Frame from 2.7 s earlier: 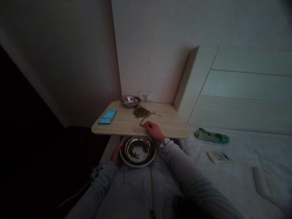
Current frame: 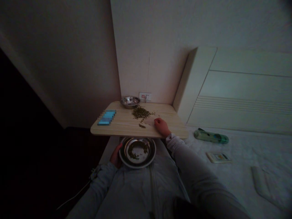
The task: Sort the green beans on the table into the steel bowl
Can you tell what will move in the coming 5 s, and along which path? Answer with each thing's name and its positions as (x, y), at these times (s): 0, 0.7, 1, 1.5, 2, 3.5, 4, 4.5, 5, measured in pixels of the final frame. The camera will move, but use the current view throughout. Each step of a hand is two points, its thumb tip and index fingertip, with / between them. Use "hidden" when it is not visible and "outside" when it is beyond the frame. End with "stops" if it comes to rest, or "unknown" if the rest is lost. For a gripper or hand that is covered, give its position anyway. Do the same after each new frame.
small clear plastic scraper: (151, 122) (146, 125) (145, 124) (144, 126) stops
right hand: (156, 122)/(154, 122) (151, 123)/(149, 123) (150, 124)/(149, 123) (149, 126)/(148, 126) stops

